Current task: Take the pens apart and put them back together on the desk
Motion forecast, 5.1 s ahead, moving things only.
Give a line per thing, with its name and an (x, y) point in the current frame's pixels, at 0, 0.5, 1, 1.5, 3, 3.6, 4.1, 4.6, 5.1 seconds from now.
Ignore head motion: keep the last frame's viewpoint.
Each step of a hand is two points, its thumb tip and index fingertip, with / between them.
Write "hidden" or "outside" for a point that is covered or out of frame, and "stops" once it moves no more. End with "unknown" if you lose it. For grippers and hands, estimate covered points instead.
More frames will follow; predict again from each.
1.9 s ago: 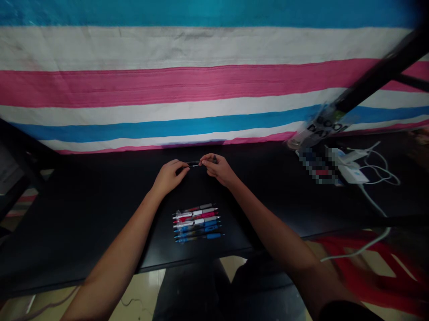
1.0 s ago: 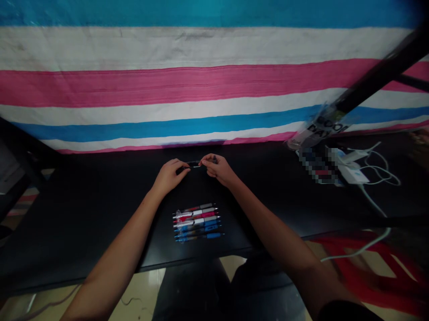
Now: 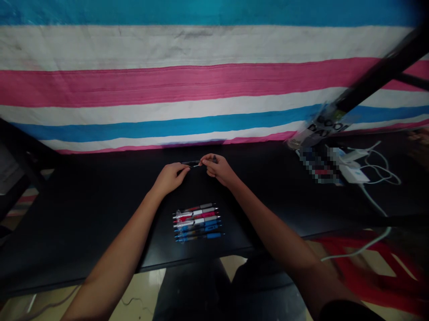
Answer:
right hand: (202, 160)/(202, 161) (201, 160)/(202, 162) (201, 161)/(201, 162) (201, 161)/(201, 162) (201, 161)/(200, 162) (200, 162)/(200, 162) (199, 164)/(198, 164) (215, 146)/(205, 155) (203, 159)/(202, 157)

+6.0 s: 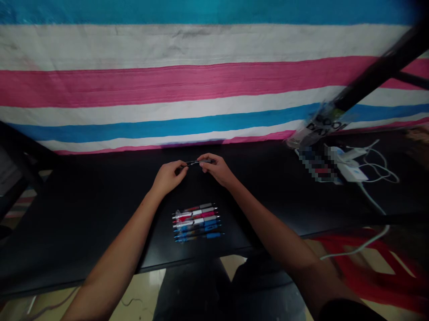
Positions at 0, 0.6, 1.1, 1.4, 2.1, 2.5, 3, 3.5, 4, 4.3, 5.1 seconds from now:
black retractable pen body: (184, 167) (186, 168) (190, 164) (191, 163) (191, 163) stops
left hand: (187, 168)/(188, 168) (189, 170)/(189, 171) (187, 168)/(187, 165) (185, 166)/(186, 165) (187, 166)/(187, 163) (181, 161)/(183, 158) stops

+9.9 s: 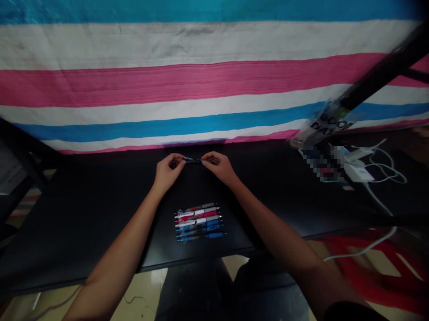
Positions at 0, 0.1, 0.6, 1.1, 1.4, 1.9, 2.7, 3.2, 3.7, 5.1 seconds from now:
left hand: (185, 162)/(184, 159) (185, 162)/(185, 159) (188, 166)/(189, 163) (192, 169)/(193, 166) (192, 169)/(193, 166) (189, 168)/(191, 165) (188, 167)/(190, 164) (189, 168)/(191, 164) (189, 168)/(190, 164) (188, 165)/(187, 162)

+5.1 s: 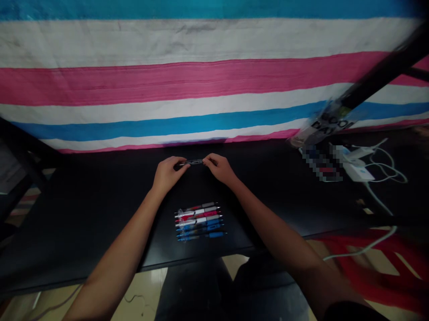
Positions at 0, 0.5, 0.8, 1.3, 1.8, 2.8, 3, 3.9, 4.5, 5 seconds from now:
black retractable pen body: (192, 163) (184, 161) (182, 163) (176, 163) (172, 162) (167, 166) (167, 166) (169, 162) stops
left hand: (188, 165)/(187, 161) (165, 147)/(182, 156) (163, 148)/(176, 163) (152, 154)/(162, 163) (153, 155)/(159, 158) (145, 158)/(154, 160) (145, 158)/(154, 161) (148, 157)/(155, 161) (149, 157)/(155, 161) (146, 157)/(155, 160)
right hand: (203, 159)/(205, 165) (202, 160)/(204, 167) (202, 159)/(202, 168) (211, 154)/(210, 160) (217, 153)/(215, 155) (214, 155)/(213, 157) (214, 155)/(212, 157) (214, 155)/(212, 157) (209, 159)/(206, 158) (210, 162)/(206, 160)

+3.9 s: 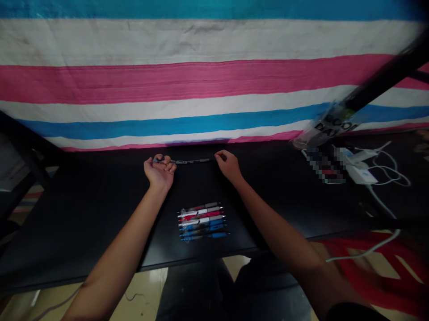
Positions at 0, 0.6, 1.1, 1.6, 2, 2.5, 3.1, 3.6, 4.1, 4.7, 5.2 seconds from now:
black retractable pen body: (172, 161) (172, 161) (171, 160) (172, 160) (171, 160) (170, 160) (186, 162) (192, 164) stops
left hand: (151, 156)/(158, 160) (152, 156)/(158, 160) (149, 156)/(158, 159) (152, 155)/(158, 159) (150, 156)/(157, 159) (148, 155)/(159, 157) (178, 155)/(180, 154) (183, 163)/(185, 162) (186, 167)/(188, 163) (186, 166)/(187, 161) (185, 166)/(186, 160)
right hand: (217, 155)/(215, 157) (212, 159)/(209, 158) (212, 162)/(209, 160) (211, 162)/(209, 160) (211, 160)/(209, 158) (213, 156)/(211, 155) (208, 160)/(204, 159) (207, 164)/(205, 163) stops

